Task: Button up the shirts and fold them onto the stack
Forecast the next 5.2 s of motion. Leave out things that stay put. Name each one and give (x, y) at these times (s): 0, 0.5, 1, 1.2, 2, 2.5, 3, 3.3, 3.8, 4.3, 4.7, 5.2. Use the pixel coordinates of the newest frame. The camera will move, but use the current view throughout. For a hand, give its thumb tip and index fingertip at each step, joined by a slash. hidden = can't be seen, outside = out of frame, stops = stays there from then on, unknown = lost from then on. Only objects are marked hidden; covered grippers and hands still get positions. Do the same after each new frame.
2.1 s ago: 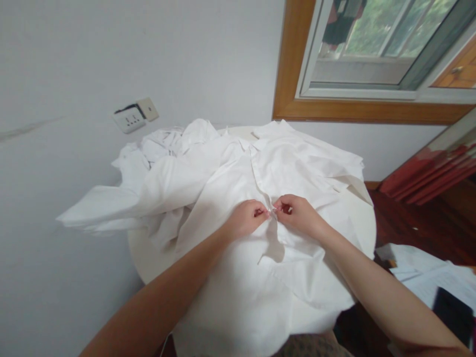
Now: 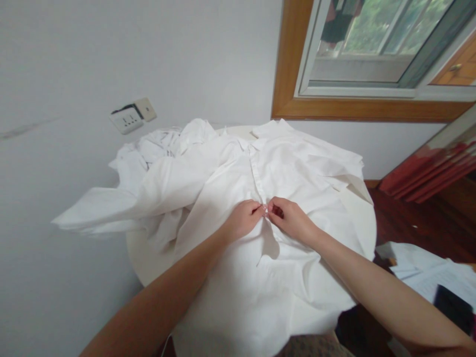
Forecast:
white button-up shirt: (262, 236) (262, 236) (261, 235) (261, 236) (261, 235) (260, 227) (261, 219) (260, 214) (266, 213) (266, 212) (268, 212) (263, 200)
left hand: (265, 207)/(262, 219) (263, 207)/(259, 219) (261, 208)/(259, 217) (261, 207)/(259, 217) (261, 209)/(260, 213) (248, 203)/(245, 191) (246, 193)/(246, 184) (244, 189)/(245, 183) (256, 207)/(255, 193) (255, 203)/(257, 194) (263, 203)/(267, 203) (272, 232)/(282, 230)
right hand: (269, 214)/(269, 215) (267, 215)/(270, 218) (266, 209)/(269, 217) (267, 209)/(272, 218) (266, 203)/(272, 219) (282, 206)/(281, 191) (284, 192)/(281, 190) (284, 182)/(281, 182) (279, 179)/(273, 177) (279, 194)/(280, 198) (280, 194)/(283, 203) (273, 211)/(274, 204)

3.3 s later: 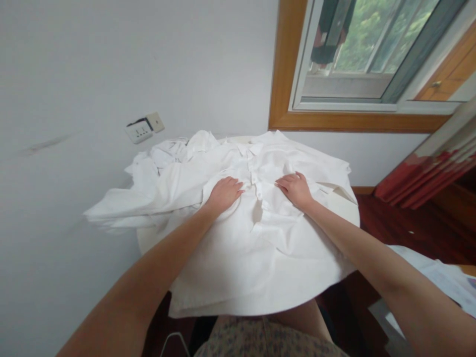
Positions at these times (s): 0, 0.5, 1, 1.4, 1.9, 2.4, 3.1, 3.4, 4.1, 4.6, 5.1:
white button-up shirt: (257, 214) (262, 212) (262, 211) (263, 211) (259, 200) (264, 198) (265, 199) (263, 198) stops
left hand: (243, 192)/(243, 187) (253, 207)/(253, 195) (252, 204)/(255, 196) (259, 204)/(263, 203) (266, 226)/(275, 225) (266, 212)/(265, 208) (266, 209)/(263, 213) (266, 208)/(262, 211) (265, 207)/(263, 210) (264, 207)/(262, 209) (263, 209)/(261, 213)
right hand: (278, 185)/(275, 185) (272, 182)/(268, 180) (273, 194)/(274, 199) (274, 194)/(276, 202) (267, 209)/(269, 204) (273, 193)/(277, 202) (273, 203)/(274, 207) (271, 206)/(267, 208) (269, 207)/(262, 210) (266, 203)/(265, 208) (264, 205)/(266, 209)

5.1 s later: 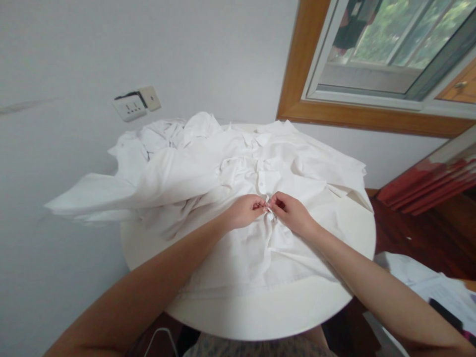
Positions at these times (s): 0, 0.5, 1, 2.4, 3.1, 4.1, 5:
white button-up shirt: (266, 196) (266, 196) (265, 198) (265, 195) (270, 202) (276, 228) (276, 241)
left hand: (269, 210)/(266, 214) (269, 209)/(264, 215) (264, 210)/(262, 216) (264, 205)/(262, 212) (261, 201)/(258, 208) (271, 277)/(274, 271) (280, 331)/(285, 311)
right hand: (270, 205)/(271, 210) (269, 206)/(275, 216) (268, 208)/(273, 217) (269, 203)/(276, 214) (290, 204)/(282, 207) (351, 265)/(332, 250) (326, 304)/(302, 288)

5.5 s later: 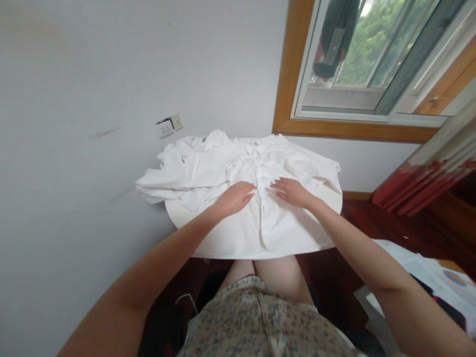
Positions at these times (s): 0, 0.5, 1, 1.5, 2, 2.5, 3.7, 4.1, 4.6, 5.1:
white button-up shirt: (262, 200) (265, 211) (265, 208) (265, 213) (265, 213) (264, 215) (265, 217) (264, 215) stops
left hand: (252, 198)/(254, 192) (246, 226)/(250, 209) (239, 231)/(236, 215) (251, 196)/(250, 185) (229, 211)/(231, 198) (246, 182)/(248, 176) (248, 167)/(249, 167) (250, 169)/(252, 167) (217, 162)/(210, 161) (209, 144)/(205, 144)
right hand: (275, 194)/(272, 188) (285, 215)/(284, 199) (292, 223)/(288, 205) (266, 190)/(267, 181) (286, 199)/(287, 189) (268, 178)/(267, 172) (256, 173)/(256, 168) (256, 173)/(256, 167) (249, 175)/(250, 169) (249, 176)/(248, 169)

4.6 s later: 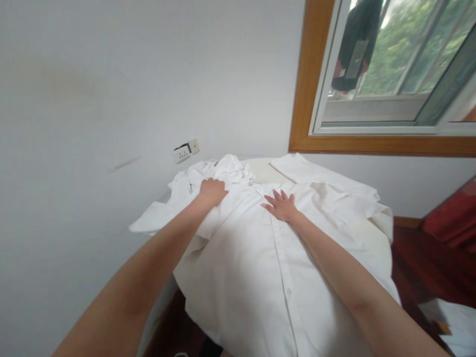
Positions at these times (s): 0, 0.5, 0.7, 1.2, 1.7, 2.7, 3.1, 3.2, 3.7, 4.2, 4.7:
white button-up shirt: (281, 256) (280, 258) (280, 257) (280, 258) (279, 257) (277, 258) (278, 253) (279, 255) (276, 261) (283, 265) (281, 274)
left hand: (228, 191)/(221, 189) (219, 173)/(216, 172) (224, 176)/(223, 174) (263, 195)/(265, 187) (250, 198)/(262, 195) (242, 184)/(239, 188) (238, 186)/(236, 187) (238, 186)/(236, 187) (236, 184)/(237, 186) (234, 186)/(238, 184) (250, 229)/(254, 221)
right hand: (263, 205)/(265, 196) (263, 206)/(263, 197) (259, 209)/(256, 202) (259, 214)/(256, 204) (271, 205)/(264, 202) (243, 236)/(240, 234) (281, 213)/(275, 215) (283, 218)/(274, 213) (278, 261)/(267, 254) (315, 234)/(314, 240) (304, 253)/(315, 260)

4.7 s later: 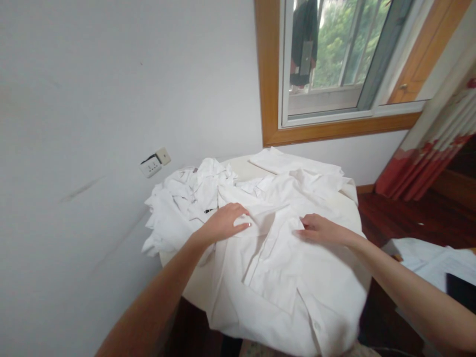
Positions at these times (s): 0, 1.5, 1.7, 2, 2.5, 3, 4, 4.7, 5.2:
left hand: (247, 225)/(248, 218) (216, 246)/(228, 233) (216, 246)/(228, 232) (212, 247)/(224, 231) (218, 198)/(223, 192) (220, 181)/(214, 180) (213, 182)/(210, 181) (233, 221)/(234, 209) (225, 210)/(223, 194)
right hand: (298, 232)/(307, 235) (368, 269)/(354, 262) unknown

